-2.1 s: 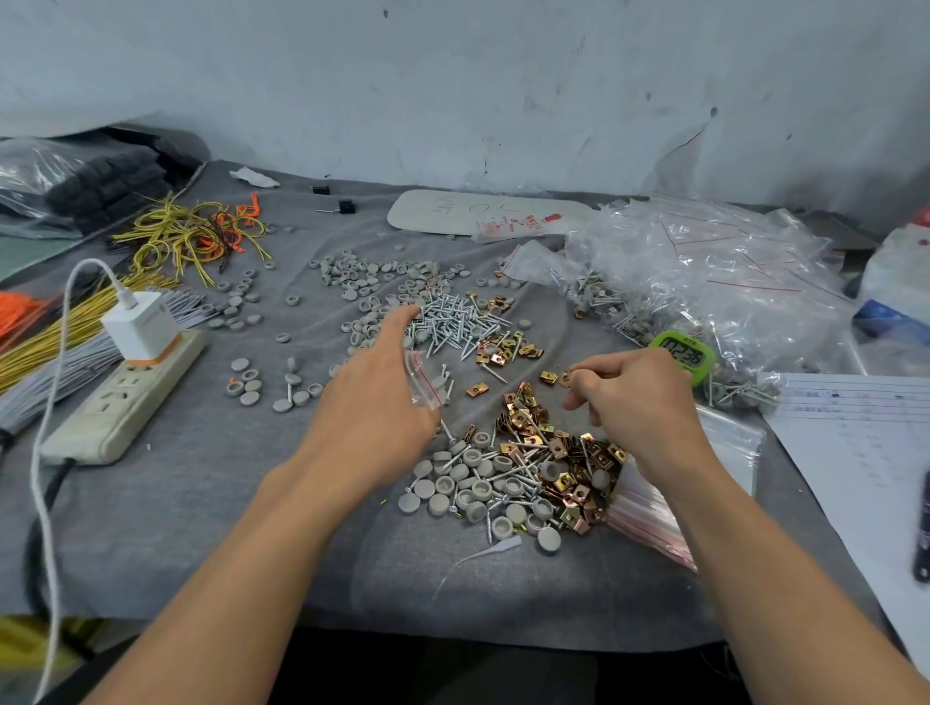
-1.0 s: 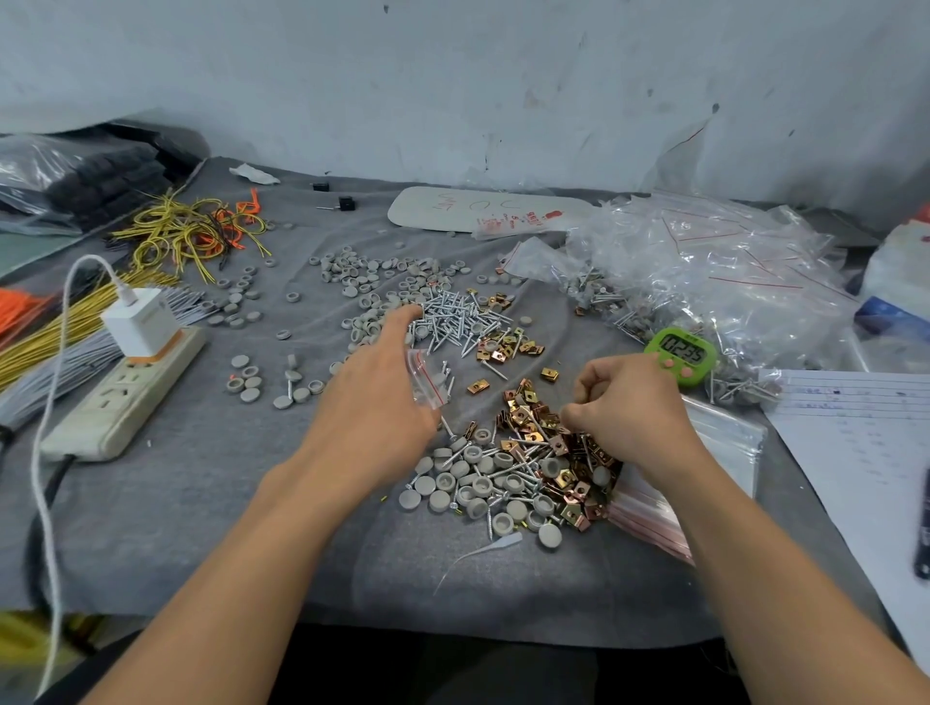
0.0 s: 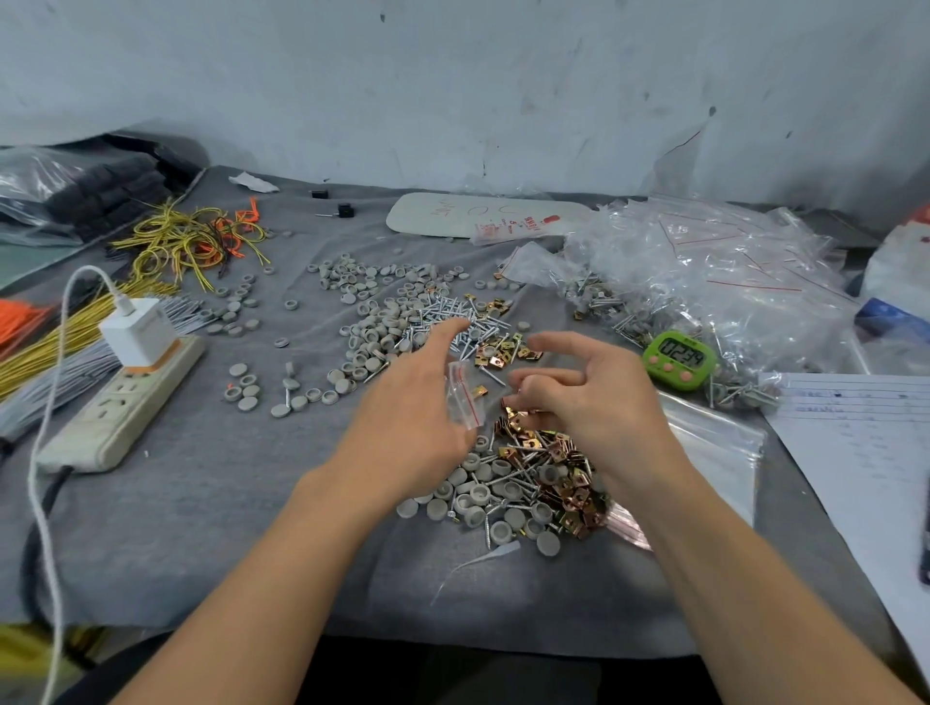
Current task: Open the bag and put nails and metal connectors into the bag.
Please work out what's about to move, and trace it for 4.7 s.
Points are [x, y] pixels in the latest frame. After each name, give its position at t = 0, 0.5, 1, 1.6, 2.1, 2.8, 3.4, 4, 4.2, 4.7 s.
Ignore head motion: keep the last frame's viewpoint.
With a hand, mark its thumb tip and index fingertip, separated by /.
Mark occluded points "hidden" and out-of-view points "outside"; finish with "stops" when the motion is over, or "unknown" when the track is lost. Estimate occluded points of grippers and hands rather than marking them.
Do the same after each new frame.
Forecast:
small clear zip bag: [462, 395] [464, 391] [468, 391] [426, 365] [448, 378] [476, 404] [409, 351] [414, 383] stops
brass metal connector: hidden hidden hidden [555, 426] [551, 386] hidden hidden hidden hidden hidden
left hand: [496, 409]/[467, 306] [490, 435]/[492, 314] [462, 419]/[463, 377] [433, 396]/[409, 322] [452, 406]/[438, 337] [481, 433]/[482, 354] [406, 378]/[395, 312] [385, 410]/[407, 338] stops
right hand: [520, 392]/[522, 346] [452, 382]/[438, 377] [474, 401]/[454, 365] [556, 423]/[545, 420] [545, 400]/[539, 383] [487, 411]/[486, 410] [493, 424]/[485, 424] [537, 436]/[498, 432] [568, 430]/[533, 415] [495, 523]/[484, 396]

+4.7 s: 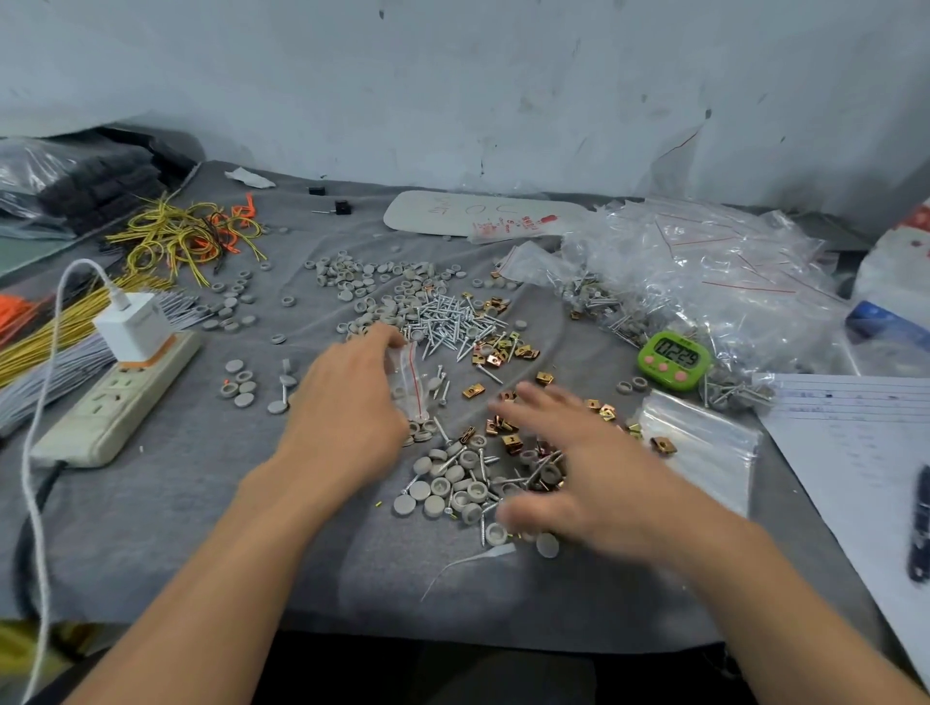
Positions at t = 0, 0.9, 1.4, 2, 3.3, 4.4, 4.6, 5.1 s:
small clear zip bag: [407, 382] [405, 379] [426, 385] [432, 391] [455, 397] [411, 358] [410, 364] [439, 372]
brass metal connector: hidden [588, 420] [591, 410] [595, 396] [485, 412] hidden hidden hidden
left hand: [377, 402]/[399, 337] [380, 401]/[395, 334] [393, 410]/[417, 343] [405, 416]/[429, 348] [455, 408]/[456, 349] [405, 384]/[419, 321] [396, 393]/[414, 322] [422, 400]/[441, 330]
right hand: [492, 519]/[482, 394] [606, 417]/[586, 413] [587, 445]/[579, 444] [563, 425]/[565, 420] [471, 420]/[471, 403] [566, 425]/[552, 430] [569, 490]/[566, 483] [564, 451]/[561, 447]

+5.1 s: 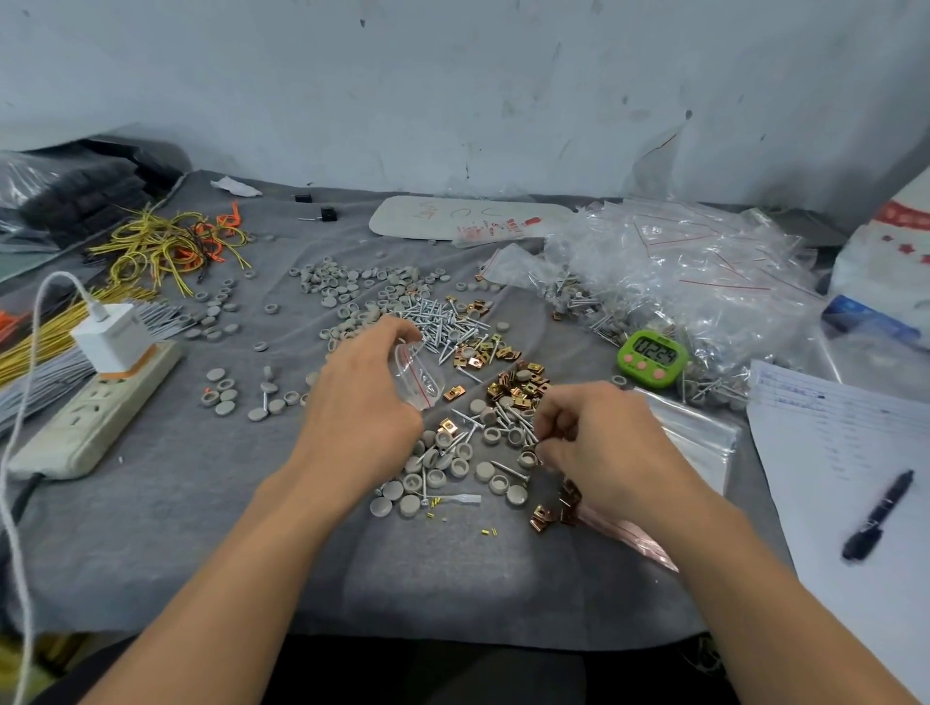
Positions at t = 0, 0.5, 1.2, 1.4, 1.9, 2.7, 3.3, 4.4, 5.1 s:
small clear zip bag: [416, 375] [456, 402] [397, 374] [405, 375] [423, 381] [442, 391] [369, 378] [338, 409] [287, 326]
left hand: [400, 404]/[417, 334] [464, 425]/[491, 364] [395, 405]/[402, 336] [401, 408]/[414, 338] [435, 419]/[432, 340] [454, 412]/[469, 356] [361, 406]/[370, 331] [333, 358]/[335, 321] [321, 335]/[276, 274]
right hand: [541, 451]/[537, 447] [450, 405]/[440, 391] [560, 513]/[548, 498] [571, 489]/[551, 490] [557, 432]/[532, 421] [430, 382]/[414, 360] [517, 459]/[500, 462] [463, 438]/[426, 429] [476, 443]/[460, 440]

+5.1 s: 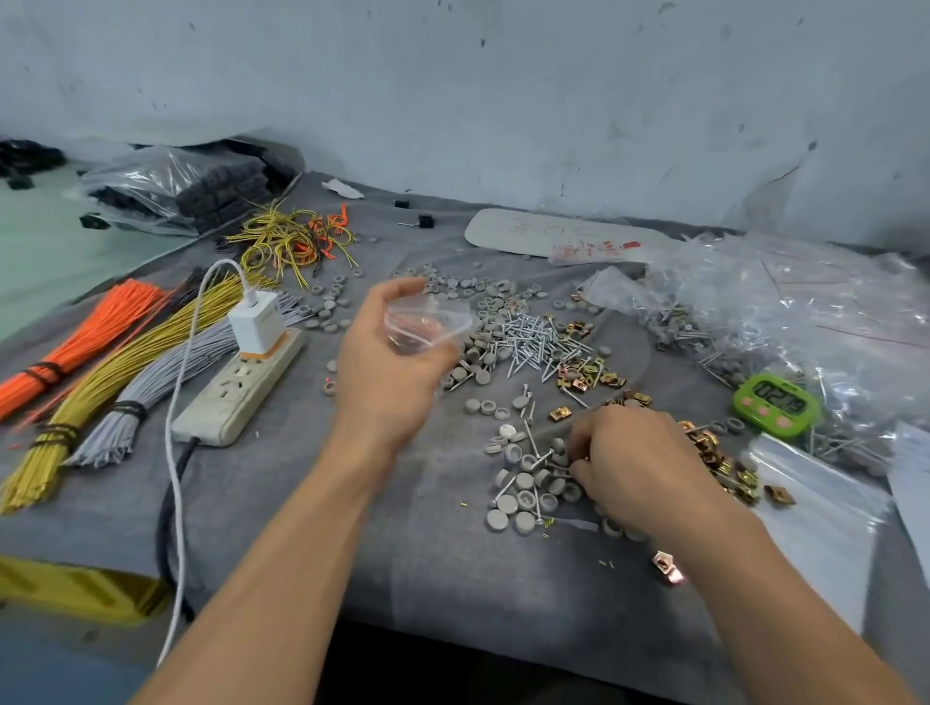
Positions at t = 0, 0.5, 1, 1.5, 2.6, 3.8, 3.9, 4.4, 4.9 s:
small clear zip bag: [430, 331] [534, 402] [530, 394] [485, 347] [529, 388] [514, 373] [525, 381] [533, 383] [515, 370]
silver nail: hidden hidden hidden hidden [591, 367] [562, 376] [564, 370] hidden hidden
left hand: [459, 343]/[428, 282] [540, 434]/[537, 371] [545, 422]/[542, 365] [510, 376]/[500, 340] [537, 412]/[530, 353] [534, 404]/[517, 347] [547, 411]/[528, 350] [551, 411]/[542, 350] [531, 397]/[512, 335]
right hand: [588, 468]/[569, 462] [600, 409]/[601, 416] [569, 392]/[530, 377] [510, 411]/[526, 402] [597, 380]/[590, 359] [571, 381]/[558, 363] [573, 375]/[568, 355] [543, 369]/[533, 354] [573, 447]/[554, 440]

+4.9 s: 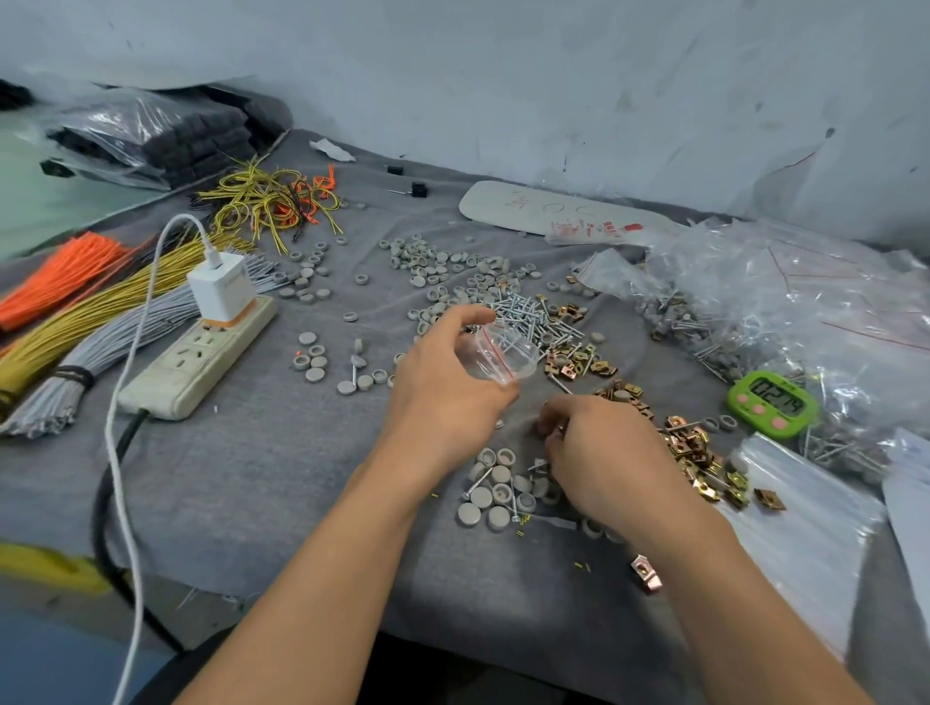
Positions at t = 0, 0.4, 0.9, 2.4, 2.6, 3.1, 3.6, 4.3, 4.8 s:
small clear zip bag: [498, 353] [500, 357] [492, 354] [493, 360] [492, 359] [516, 377] [490, 347] [443, 353] [441, 352]
silver nail: hidden hidden hidden hidden hidden [591, 364] [526, 328] hidden hidden
left hand: [514, 384]/[497, 315] [514, 388]/[501, 318] [507, 386]/[495, 320] [502, 392]/[492, 326] [501, 390]/[489, 325] [534, 407]/[526, 333] [517, 376]/[507, 309] [449, 365]/[444, 280] [446, 372]/[440, 288]
right hand: [556, 438]/[537, 430] [553, 430]/[551, 434] [574, 425]/[571, 411] [614, 438]/[610, 430] [619, 446]/[616, 435] [595, 367]/[582, 347] [545, 324]/[534, 312] [504, 404]/[487, 401] [524, 408]/[496, 404]

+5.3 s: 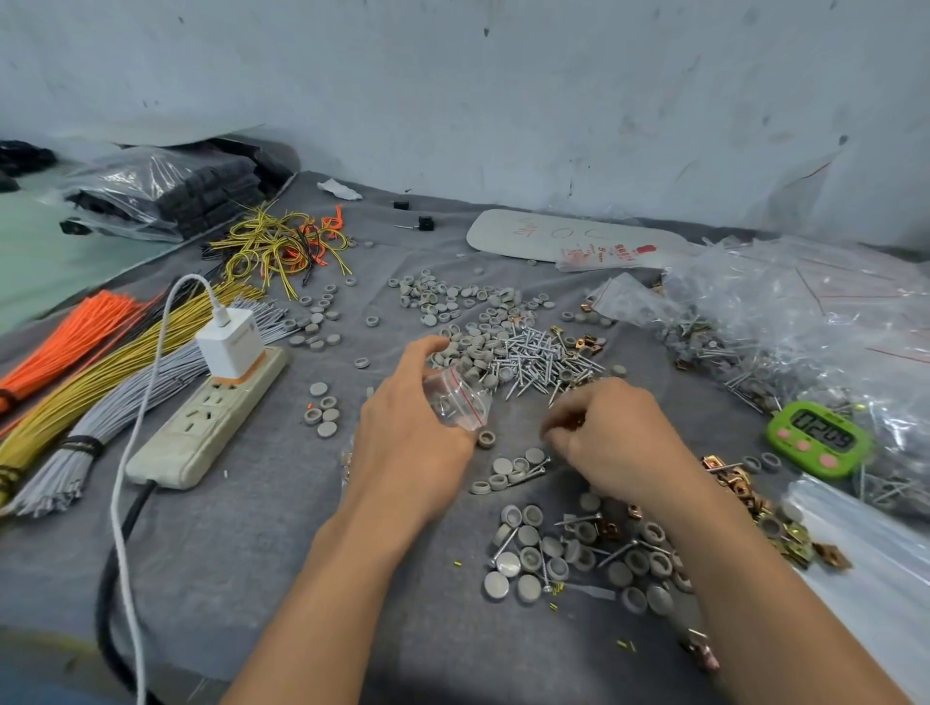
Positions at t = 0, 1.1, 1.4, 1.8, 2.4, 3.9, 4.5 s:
small clear zip bag: [456, 400] [482, 418] [459, 393] [384, 356] [481, 408] [490, 408] [417, 373]
left hand: [461, 424]/[452, 338] [485, 446]/[492, 346] [488, 421]/[464, 329] [428, 354]/[368, 288] [505, 430]/[486, 355] [526, 439]/[497, 366] [472, 400]/[431, 341]
right hand: [557, 434]/[544, 444] [516, 421]/[511, 427] [560, 389]/[531, 380] [537, 431]/[534, 435] [487, 395]/[472, 379] [508, 386]/[484, 367] [528, 434]/[507, 433]

